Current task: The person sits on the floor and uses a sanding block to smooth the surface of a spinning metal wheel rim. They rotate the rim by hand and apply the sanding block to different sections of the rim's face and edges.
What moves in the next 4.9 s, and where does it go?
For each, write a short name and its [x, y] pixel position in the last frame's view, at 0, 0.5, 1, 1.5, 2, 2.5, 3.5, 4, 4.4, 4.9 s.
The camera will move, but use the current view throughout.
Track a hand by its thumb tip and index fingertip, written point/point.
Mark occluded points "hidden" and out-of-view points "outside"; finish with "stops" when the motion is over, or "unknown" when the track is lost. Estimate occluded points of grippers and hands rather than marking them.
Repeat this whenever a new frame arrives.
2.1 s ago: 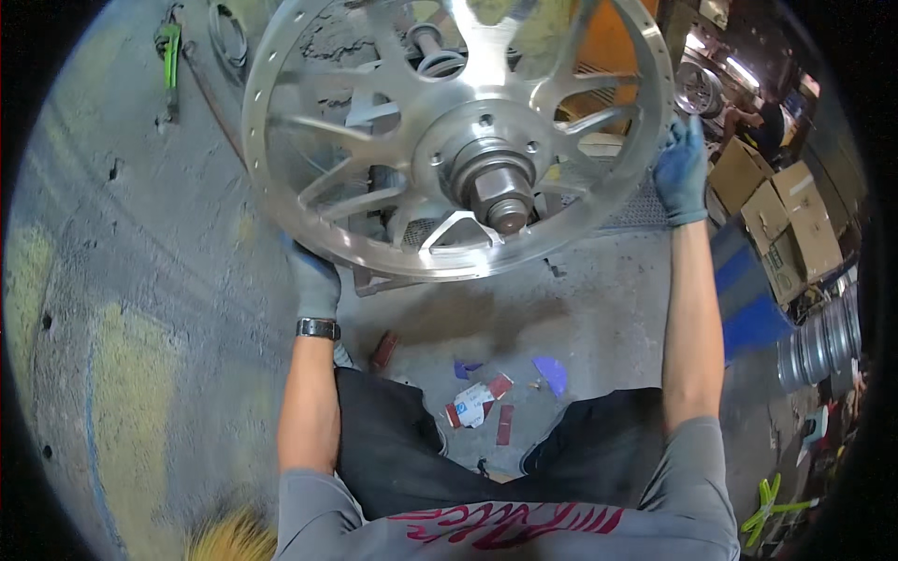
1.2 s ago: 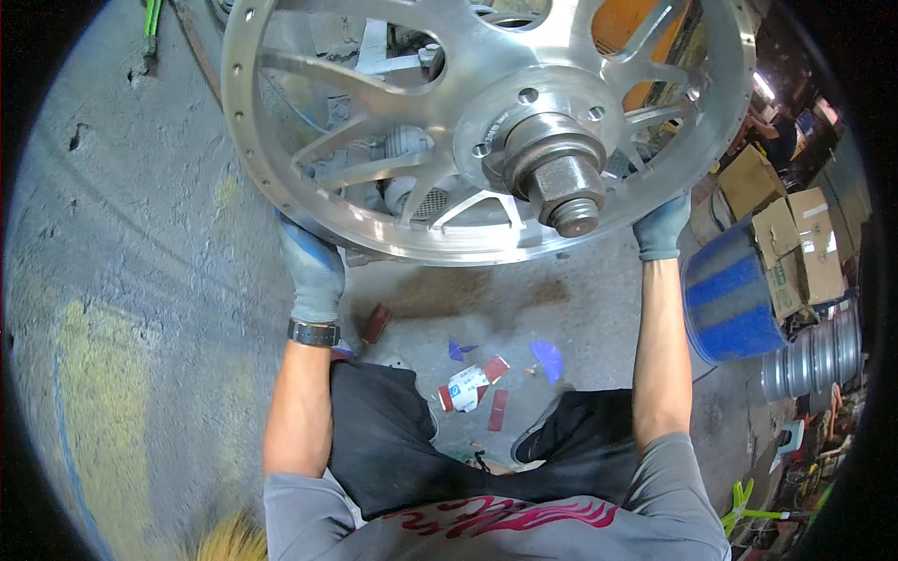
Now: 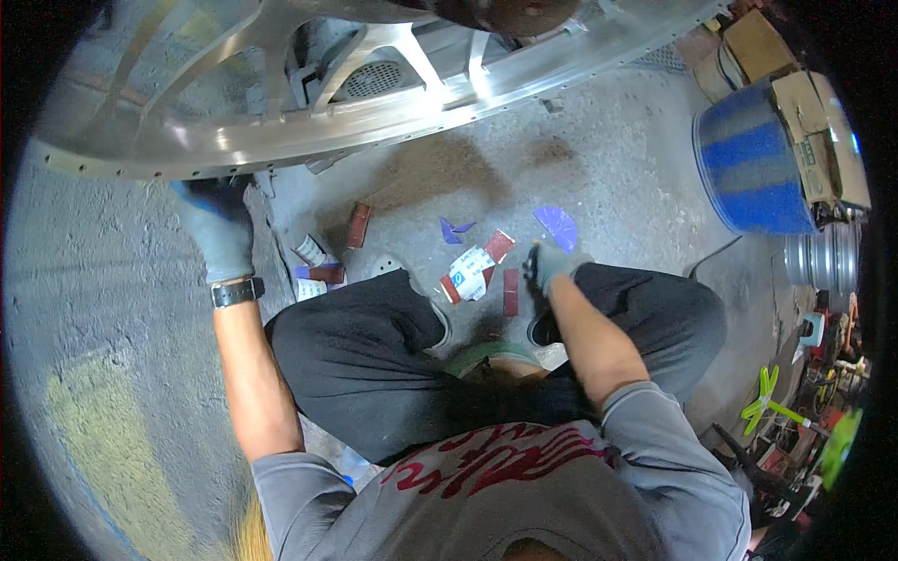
red sandpaper strip: [511, 292] [511, 292] [622, 215] [754, 109] [719, 128] [676, 122] [579, 202] [583, 216] [574, 220] [576, 219]
left hand: [183, 163]/[194, 139] [385, 182]/[367, 145] [542, 199]/[540, 141] [585, 226]/[597, 163] [552, 209]/[564, 144] [482, 207]/[495, 131] [492, 201]/[488, 187] [515, 213]/[515, 194] [508, 220]/[513, 208] [512, 219]/[515, 208]
right hand: [537, 237]/[534, 247] [473, 278]/[484, 282] [516, 197]/[519, 213] [725, 94]/[715, 93] [690, 127]/[682, 128] [651, 127]/[643, 112] [547, 206]/[542, 187] [540, 208]/[539, 195] [530, 215]/[533, 202] [531, 214]/[530, 201]

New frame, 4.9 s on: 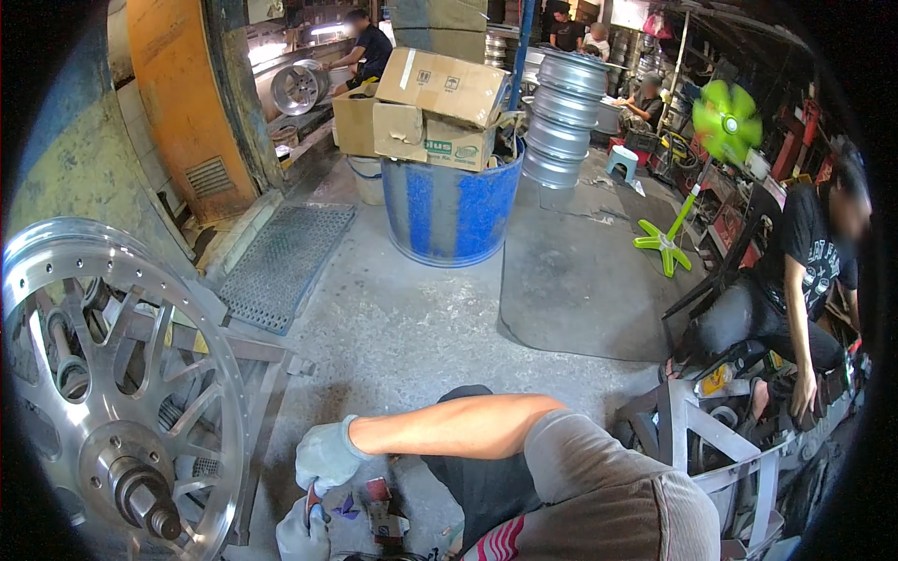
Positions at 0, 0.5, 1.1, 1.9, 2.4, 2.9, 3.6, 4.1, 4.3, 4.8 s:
left hand: [315, 509]/[315, 498] [314, 509]/[314, 497] [314, 512]/[312, 499] [315, 510]/[315, 501] [317, 517]/[313, 500] [320, 514]/[316, 504] [317, 520]/[314, 502] [307, 510]/[302, 499] stops

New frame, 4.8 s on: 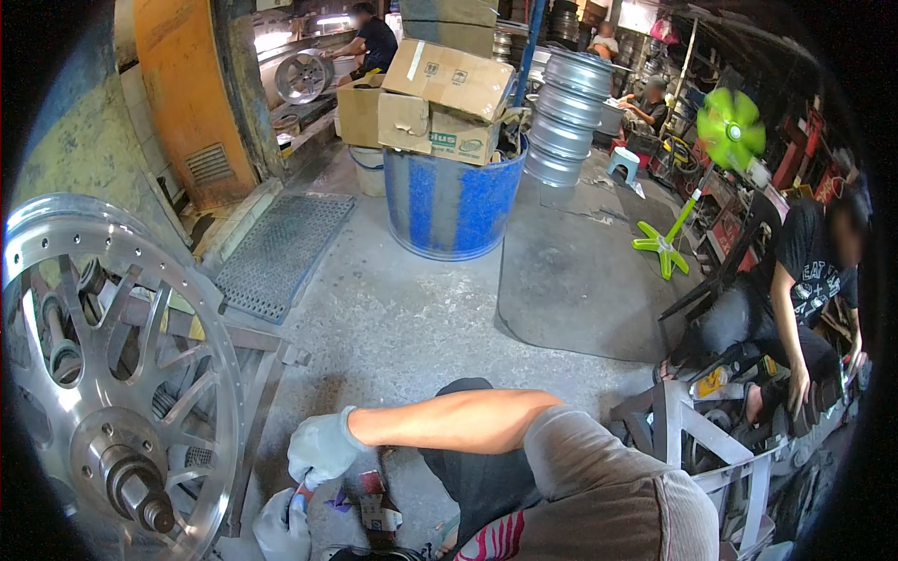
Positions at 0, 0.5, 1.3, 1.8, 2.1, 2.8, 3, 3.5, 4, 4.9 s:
red sandpaper strip: [303, 492] [303, 497] [278, 495] [268, 469] [282, 480] [269, 453] [273, 456] [276, 464] [268, 471] [262, 462]
left hand: [299, 501]/[292, 491] [299, 500]/[292, 492] [293, 502]/[285, 495] [289, 493]/[281, 482] [282, 497]/[272, 475] [283, 491]/[280, 468] [278, 498]/[285, 469] [275, 499]/[298, 472] [268, 501]/[270, 488] [258, 497]/[271, 502]
right hand: [312, 491]/[312, 479] [310, 494]/[306, 486] [277, 488]/[267, 484] [273, 459]/[258, 448] [297, 477]/[272, 460] [274, 417]/[271, 424] [270, 418]/[270, 424] [264, 420]/[254, 413] [265, 431]/[253, 427] [268, 434]/[250, 416]

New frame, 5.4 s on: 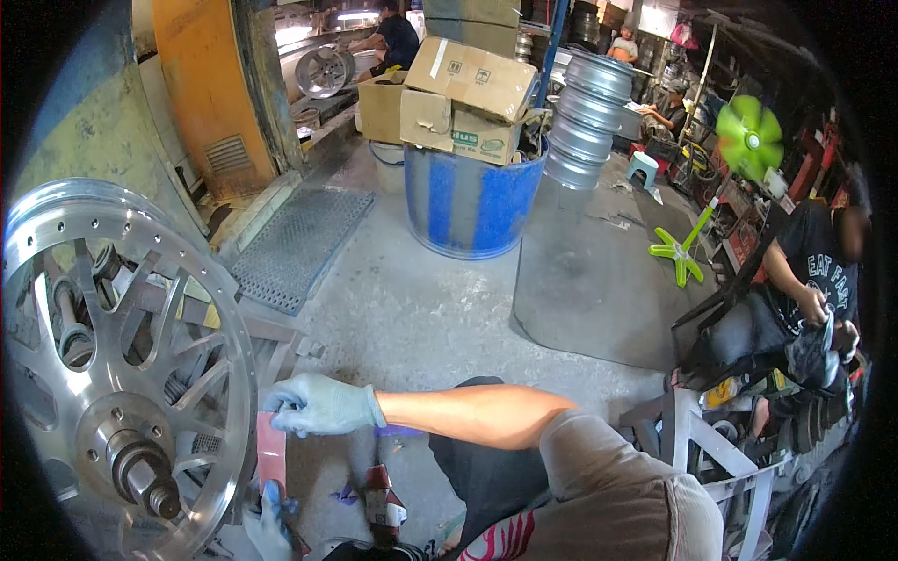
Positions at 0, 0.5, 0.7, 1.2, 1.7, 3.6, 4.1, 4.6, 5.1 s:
silver spoked wheel rim: [123, 396] [123, 396] [123, 396] [123, 396] [123, 396] [110, 412] [124, 407] [104, 400] [104, 400]
red sandpaper strip: [271, 453] [271, 454] [270, 453] [267, 454] [265, 461] [241, 467] [247, 481] [252, 450] [270, 437]
left hand: [267, 486]/[272, 489] [265, 486]/[273, 492] [264, 485]/[270, 488] [261, 484]/[270, 487] [259, 484]/[265, 484] [245, 497]/[257, 495] [248, 507]/[265, 506] [245, 481]/[255, 477] [256, 457]/[269, 455]
right hand: [275, 423]/[269, 418] [275, 431]/[279, 422] [275, 429]/[274, 423] [274, 431]/[272, 426] [275, 440]/[266, 434] [208, 275]/[204, 273] [208, 286]/[202, 282] [289, 314]/[284, 313] [270, 408]/[266, 400]

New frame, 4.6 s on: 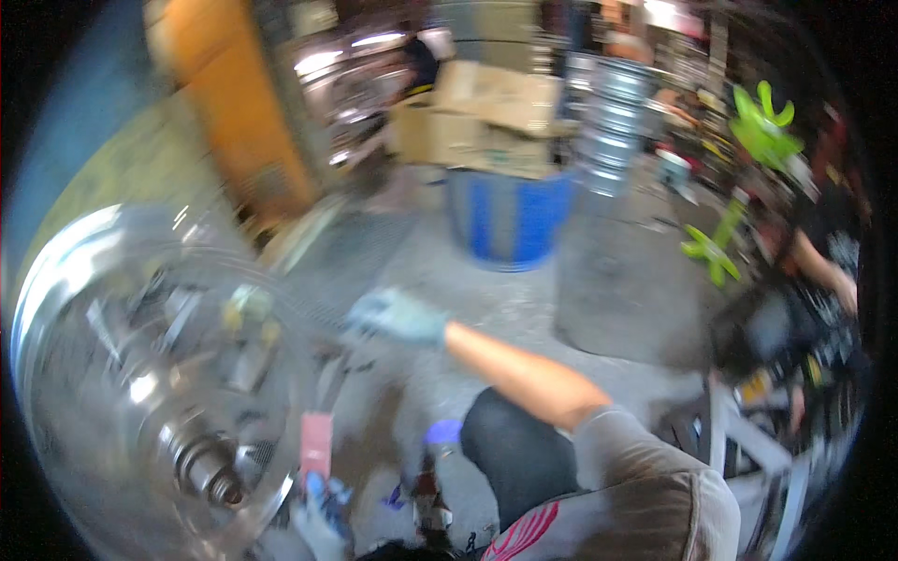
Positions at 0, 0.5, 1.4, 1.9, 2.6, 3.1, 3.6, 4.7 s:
silver spoked wheel rim: [168, 400] [168, 400] [184, 418] [182, 410] [170, 392] stops
red sandpaper strip: [316, 447] [334, 436] [309, 434] [299, 403] [298, 395] hidden hidden hidden
left hand: [307, 476]/[316, 473] [319, 454]/[332, 453] [306, 451]/[315, 445] [296, 417]/[307, 417] [300, 412]/[294, 416] [301, 418]/[294, 415] [299, 420]/[292, 422] [304, 438]/[292, 433]
right hand: [355, 325]/[350, 323] [337, 409]/[333, 402] [349, 456]/[316, 436] [344, 416]/[312, 394] [317, 417]/[316, 410] [318, 413]/[316, 406] [315, 421]/[314, 415] [313, 437]/[312, 425]

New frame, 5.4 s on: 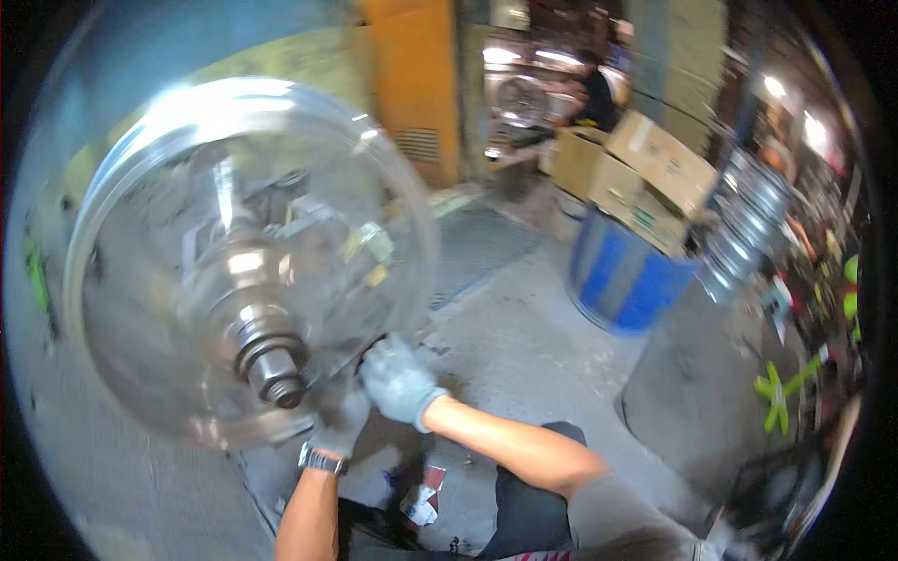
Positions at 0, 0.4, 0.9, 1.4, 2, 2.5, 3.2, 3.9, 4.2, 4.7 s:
silver spoked wheel rim: [250, 280] [275, 270] [278, 290] [271, 299] [256, 279] stops
red sandpaper strip: [365, 356] [375, 358] [389, 340] [388, 339] hidden hidden hidden hidden hidden hidden
left hand: [361, 372]/[359, 358] [367, 374]/[364, 369] [372, 365]/[369, 356] [374, 365]/[370, 350] [365, 376]/[352, 362] [350, 375]/[338, 369] [357, 373]/[349, 370] [351, 376]/[341, 371] [354, 379]/[345, 372] [363, 385]/[349, 375]
right hand: [374, 384]/[373, 375] [393, 373]/[390, 360] [397, 368]/[396, 357] [389, 377]/[392, 370] [373, 370]/[376, 361] [365, 367]/[371, 357] [369, 369]/[376, 363] stops

